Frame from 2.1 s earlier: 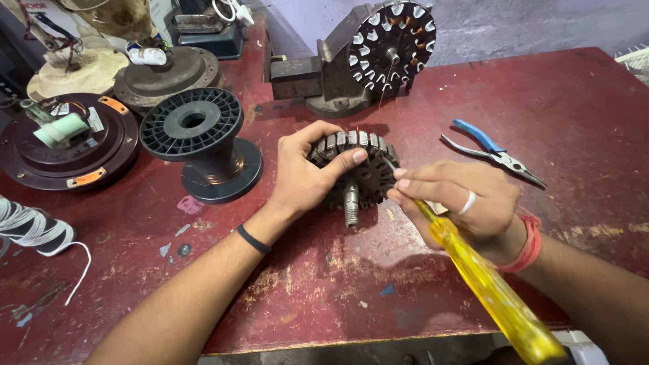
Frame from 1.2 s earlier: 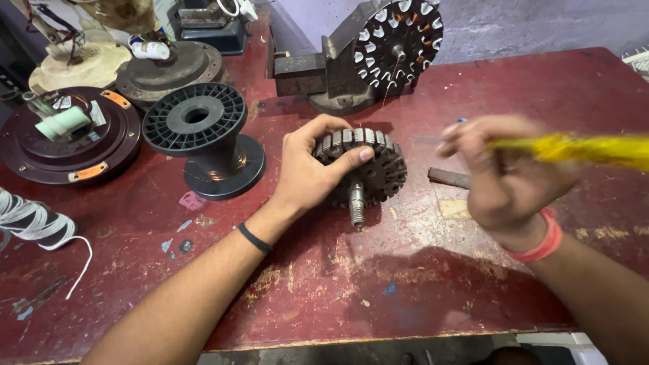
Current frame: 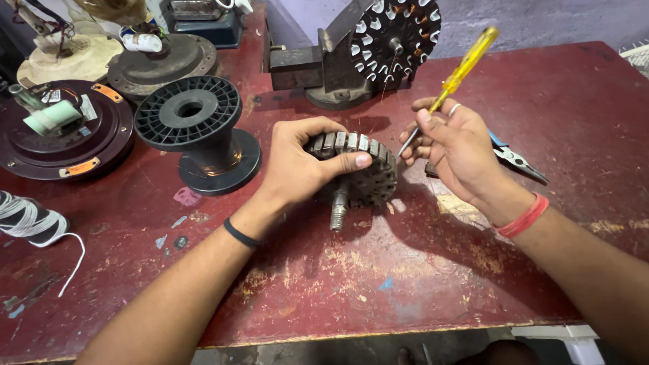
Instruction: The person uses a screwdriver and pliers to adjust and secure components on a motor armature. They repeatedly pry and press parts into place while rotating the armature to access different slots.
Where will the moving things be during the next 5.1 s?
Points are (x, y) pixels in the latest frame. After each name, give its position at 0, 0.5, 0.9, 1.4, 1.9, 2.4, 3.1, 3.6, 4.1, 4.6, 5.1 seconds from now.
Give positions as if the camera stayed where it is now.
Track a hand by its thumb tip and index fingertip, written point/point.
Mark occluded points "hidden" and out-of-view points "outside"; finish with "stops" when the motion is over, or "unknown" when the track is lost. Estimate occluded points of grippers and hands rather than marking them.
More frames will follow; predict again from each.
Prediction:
yellow-handled screwdriver: (448, 89) (442, 94) (425, 101) (430, 98) (425, 103) (426, 104) (419, 108) (434, 105) (427, 104) (429, 107) (437, 105)
left hand: (366, 159)/(350, 144) (364, 159)/(358, 132) (369, 161)/(344, 151) (372, 161)/(338, 155) (372, 162)/(338, 156) (371, 161)/(344, 152) (370, 158)/(339, 153) (365, 153)/(339, 149) stops
right hand: (425, 113)/(419, 108) (419, 121)/(411, 115) (410, 131)/(404, 130) (411, 131)/(408, 132) (410, 133)/(406, 133) (410, 137)/(407, 138) (406, 139)/(399, 138) (408, 127)/(404, 128) (409, 131)/(405, 130) stops

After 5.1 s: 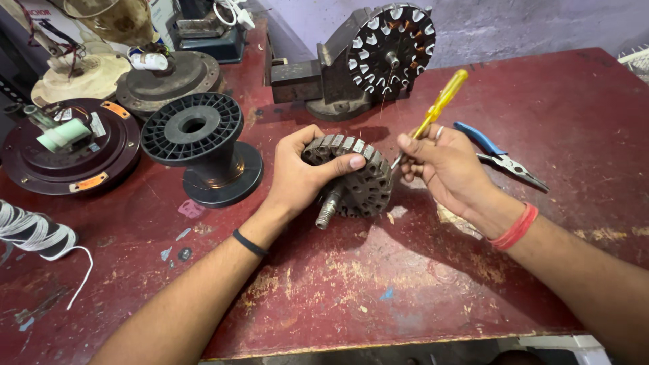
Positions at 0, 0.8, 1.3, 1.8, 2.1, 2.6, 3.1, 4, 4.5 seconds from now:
yellow-handled screwdriver: (431, 116) (412, 122) (505, 95) (499, 92) (493, 96) (479, 93) (481, 91) (485, 94) (502, 90)
right hand: (405, 139)/(404, 143) (400, 153)/(393, 152) (438, 134)/(446, 124) (431, 131)/(442, 123) (419, 133)/(427, 130) (424, 129)/(433, 123) (424, 132)/(426, 108) (414, 148)/(434, 126) (423, 134)/(441, 116)

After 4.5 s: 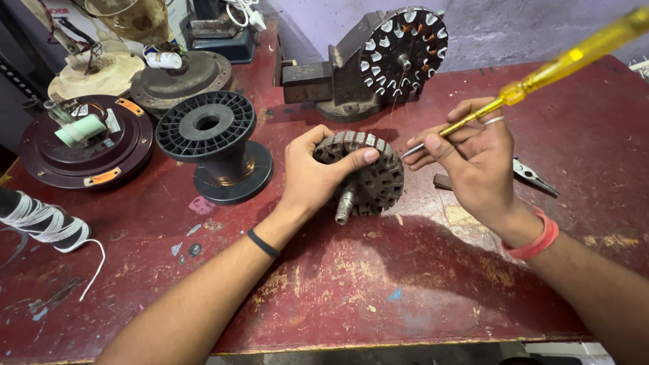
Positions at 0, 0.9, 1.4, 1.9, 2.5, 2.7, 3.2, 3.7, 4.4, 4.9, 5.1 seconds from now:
yellow-handled screwdriver: (515, 92) (492, 92) (506, 106) (507, 96) (509, 104) (442, 120) (513, 89) (507, 96) (469, 103) (441, 107) (513, 75)
left hand: (371, 153)/(352, 149) (377, 160)/(347, 161) (373, 154)/(348, 155) (377, 158)/(349, 156) (374, 154)/(351, 151) (375, 161)/(345, 159) (372, 153)/(350, 153) (375, 157)/(348, 156) (374, 158)/(349, 155) (380, 166)/(346, 165) (384, 169)/(349, 167)
right hand: (434, 135)/(453, 117) (433, 139)/(442, 124) (424, 145)/(442, 133) (428, 145)/(446, 130) (425, 147)/(445, 132) (419, 152)/(419, 139) (436, 135)/(456, 117) (427, 141)/(445, 131) (421, 142)/(432, 125) (445, 135)/(433, 126) (453, 121)/(457, 115)

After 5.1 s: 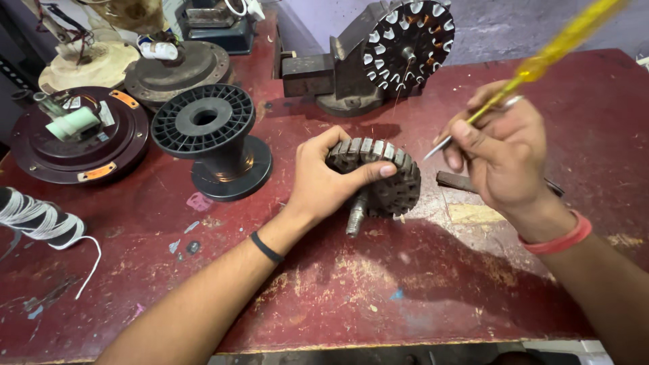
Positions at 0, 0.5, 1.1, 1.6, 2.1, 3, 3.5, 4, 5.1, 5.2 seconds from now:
yellow-handled screwdriver: (529, 71) (556, 99) (540, 105) (527, 115) (521, 93) (541, 136) (504, 172) (485, 204) (485, 207) (496, 210)
left hand: (390, 168)/(352, 165) (391, 171)/(357, 159) (383, 167)/(363, 143) (382, 164)/(367, 135) (382, 166)/(370, 129) (377, 154)/(361, 128) stops
right hand: (463, 119)/(467, 113) (468, 135)/(478, 131) (458, 140)/(453, 141) (441, 144)/(441, 145) (446, 125)/(443, 138) (456, 138)/(452, 139) (424, 157)/(428, 157) (419, 165)/(422, 165) stops

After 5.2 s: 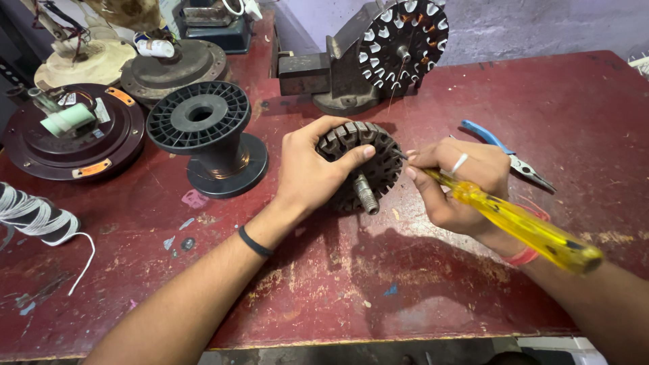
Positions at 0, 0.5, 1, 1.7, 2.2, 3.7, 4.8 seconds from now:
bare slotted motor armature with shaft: (361, 167) (362, 170) (355, 167) (362, 174) (353, 174) (342, 175) (342, 174)
yellow-handled screwdriver: (479, 199) (500, 220) (528, 126) (505, 74) (429, 144) (418, 196) (418, 196)
blue-handled needle-nose pliers: (512, 160) (512, 160) (512, 160) (512, 160) (512, 160) (450, 119) (401, 87)
left hand: (368, 150)/(352, 127) (369, 157)/(356, 135) (353, 149)/(348, 120) (368, 153)/(364, 127) (368, 155)/(361, 116) (345, 142)/(340, 132) (338, 135)/(332, 128)
right hand: (410, 162)/(416, 163) (419, 182)/(424, 185) (452, 120)/(441, 122) (455, 103)/(452, 130) (438, 169)/(464, 183) (453, 98)/(450, 90) (452, 58)/outside

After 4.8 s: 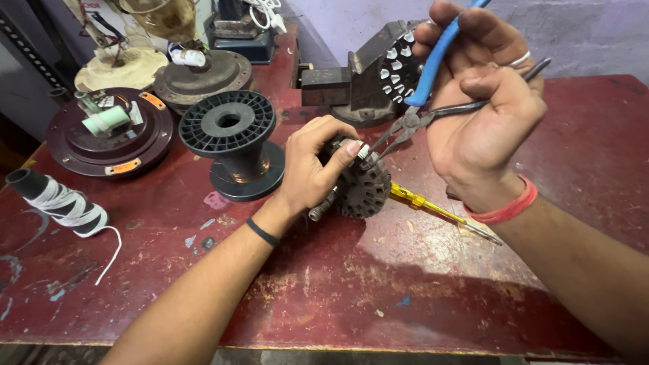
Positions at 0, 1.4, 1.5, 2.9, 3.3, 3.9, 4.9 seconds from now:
blue-handled needle-nose pliers: (424, 106) (423, 124) (423, 121) (408, 119) (410, 115) (412, 117) (408, 126)
right hand: (471, 79)/(470, 11) (488, 85)/(469, 42) (485, 80)/(468, 28) (438, 96)/(419, 65) (443, 91)/(432, 54) (447, 94)/(433, 67) (436, 97)/(435, 79)

